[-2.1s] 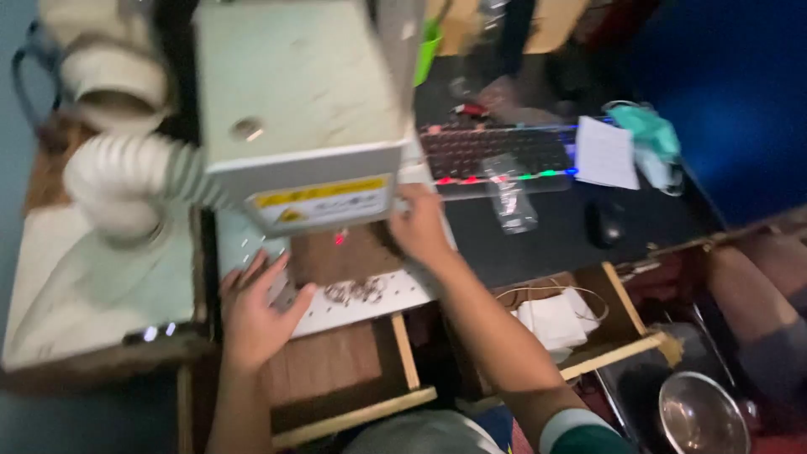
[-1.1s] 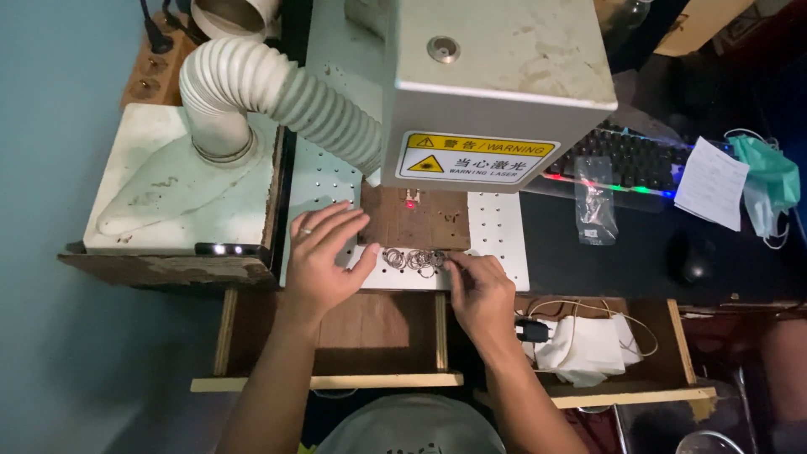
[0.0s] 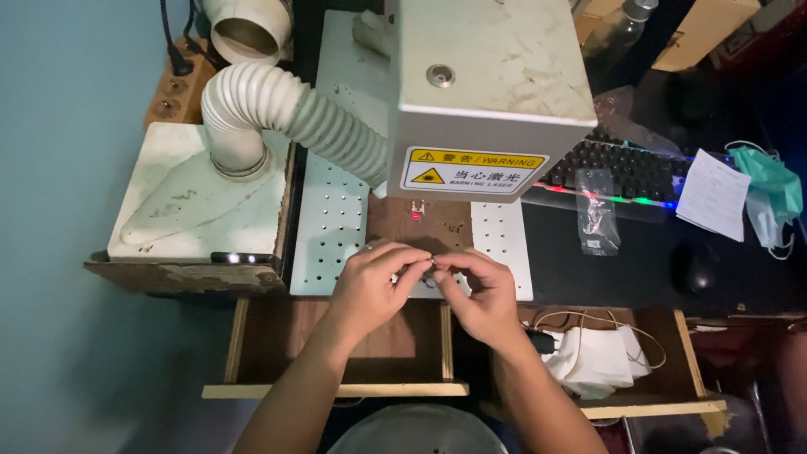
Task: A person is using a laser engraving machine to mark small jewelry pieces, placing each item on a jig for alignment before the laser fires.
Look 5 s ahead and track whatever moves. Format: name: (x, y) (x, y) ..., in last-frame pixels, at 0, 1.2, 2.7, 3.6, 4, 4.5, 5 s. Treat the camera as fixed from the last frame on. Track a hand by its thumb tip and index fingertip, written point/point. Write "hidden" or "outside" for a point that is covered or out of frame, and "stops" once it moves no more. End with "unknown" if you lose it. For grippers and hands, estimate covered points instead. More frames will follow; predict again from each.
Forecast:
small silver ring: (431, 261) (418, 213) stops
left hand: (425, 261)/(430, 259) (409, 216)/(410, 213) (409, 217)/(407, 212) (385, 261)/(366, 218) stops
right hand: (435, 273)/(433, 260) (425, 216)/(425, 213) (424, 216)/(424, 211) (451, 265)/(463, 218) stops

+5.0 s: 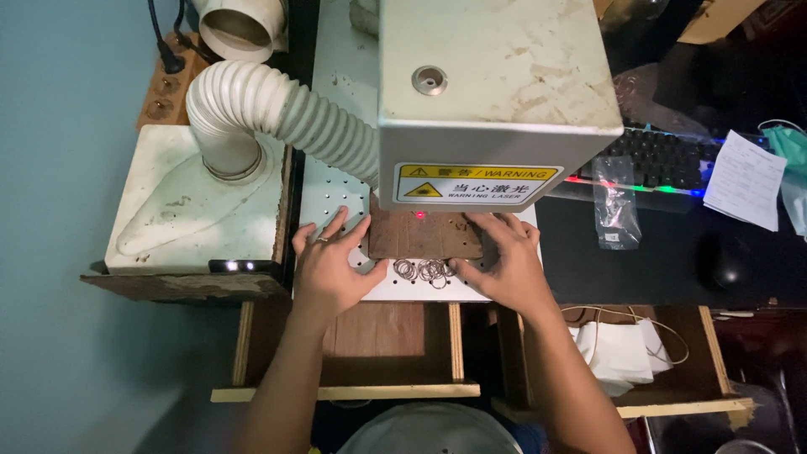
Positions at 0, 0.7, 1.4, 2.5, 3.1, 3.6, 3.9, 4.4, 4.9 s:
right hand: (456, 265)/(468, 219) (460, 265)/(472, 216) (468, 220)/(466, 193) (452, 279)/(451, 275) (431, 288)/(434, 283) (446, 272)/(443, 269) (441, 276)/(439, 276) (436, 277)/(433, 277) (462, 265)/(454, 263)

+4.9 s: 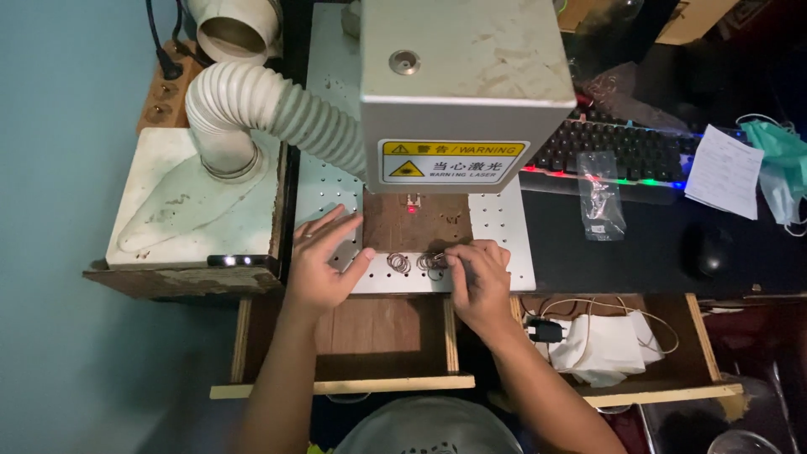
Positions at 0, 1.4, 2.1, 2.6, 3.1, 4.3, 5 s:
small silver ring: (445, 257) (409, 205) stops
left hand: (371, 253)/(361, 220) (404, 212)/(401, 207) (401, 211)/(401, 207) (402, 211)/(402, 208) (401, 211)/(400, 207) (378, 259)/(359, 209) (377, 256)/(361, 213)
right hand: (454, 256)/(447, 254) (423, 214)/(416, 206) (419, 209)/(419, 202) (420, 211)/(416, 202) (419, 209)/(415, 201) (452, 259)/(454, 217) (449, 257)/(455, 217)

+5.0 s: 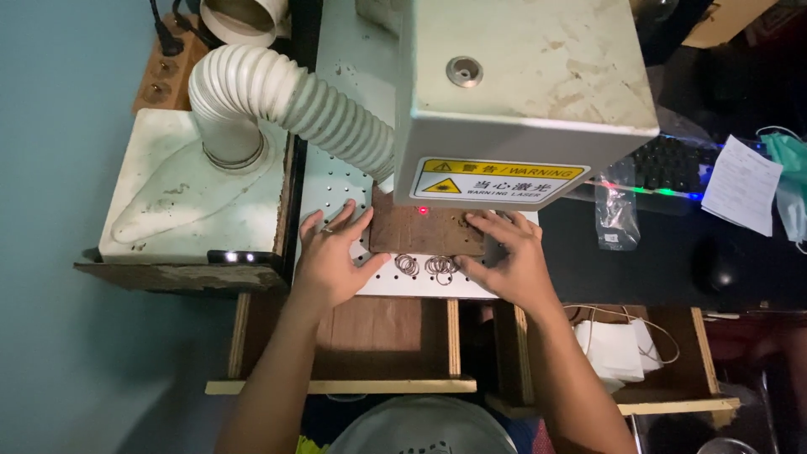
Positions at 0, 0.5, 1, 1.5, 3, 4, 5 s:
small silver ring: hidden hidden hidden hidden hidden (461, 277) (424, 209)
left hand: (385, 256)/(370, 210) (384, 257)/(370, 211) (384, 257)/(369, 209) (385, 261)/(367, 207) (384, 261)/(384, 222) (388, 260)/(385, 223) (417, 209)/(413, 206)
right hand: (460, 261)/(469, 220) (460, 263)/(469, 221) (460, 263)/(469, 219) (470, 256)/(476, 217) (468, 197)/(471, 191) (463, 285)/(458, 280) (433, 210)/(438, 201)

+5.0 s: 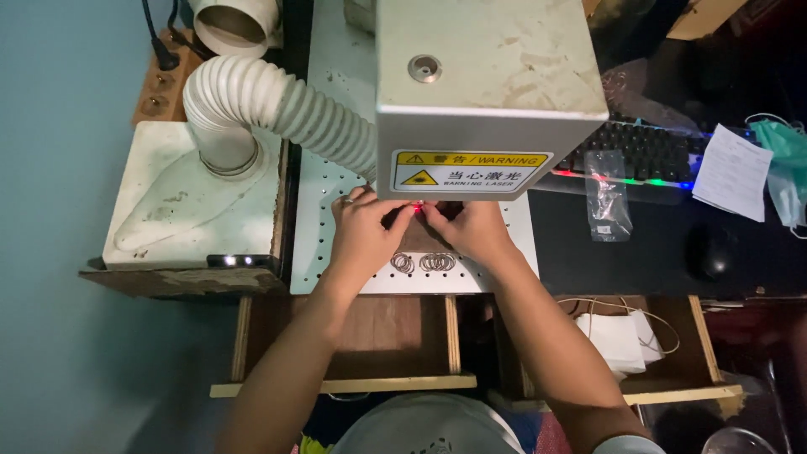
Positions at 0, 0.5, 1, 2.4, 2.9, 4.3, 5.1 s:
left hand: (410, 207)/(407, 205) (406, 208)/(407, 208) (408, 207)/(405, 207) (382, 258)/(365, 215) (383, 257)/(364, 214) (382, 262)/(361, 213) (380, 263)/(360, 214)
right hand: (426, 208)/(431, 199) (423, 202)/(430, 194) (419, 201)/(431, 188) (470, 262)/(469, 220) (472, 262)/(471, 220) (483, 256)/(480, 211) (446, 200)/(438, 168)

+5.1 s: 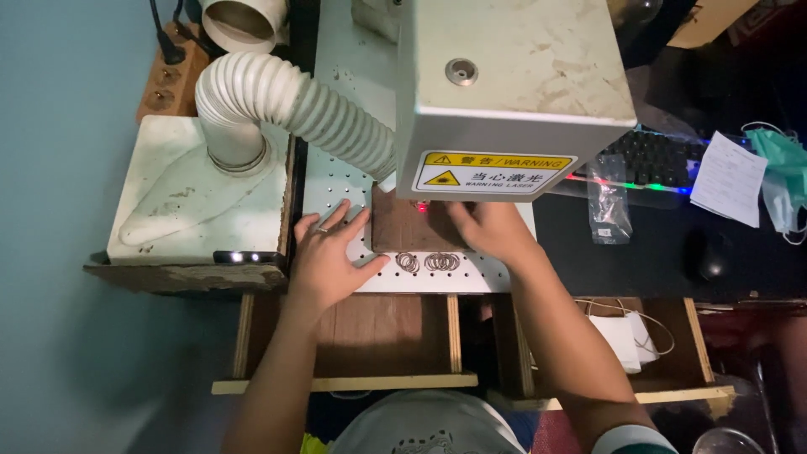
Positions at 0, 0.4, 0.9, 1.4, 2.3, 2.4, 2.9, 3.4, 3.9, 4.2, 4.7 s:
small silver ring: hidden hidden hidden hidden hidden hidden (443, 261) (444, 278) (440, 270) (428, 239) (422, 204)
left hand: (385, 261)/(366, 212) (384, 262)/(365, 212) (383, 261)/(364, 212) (385, 259)/(367, 213) (384, 260)/(367, 213) (384, 261)/(367, 213) (376, 251)/(366, 222) (432, 276)/(439, 271) (429, 269)/(439, 267) (418, 243)/(423, 236) (417, 214)/(414, 202)
right hand: (453, 199)/(446, 167) (452, 184)/(450, 186) (472, 199)/(471, 192) (438, 279)/(441, 272) (436, 266)/(436, 264) (437, 267)/(436, 265) (443, 265)/(439, 263) (444, 285)/(458, 275) (438, 273)/(449, 263) (429, 244)/(427, 244) (433, 209)/(432, 202)

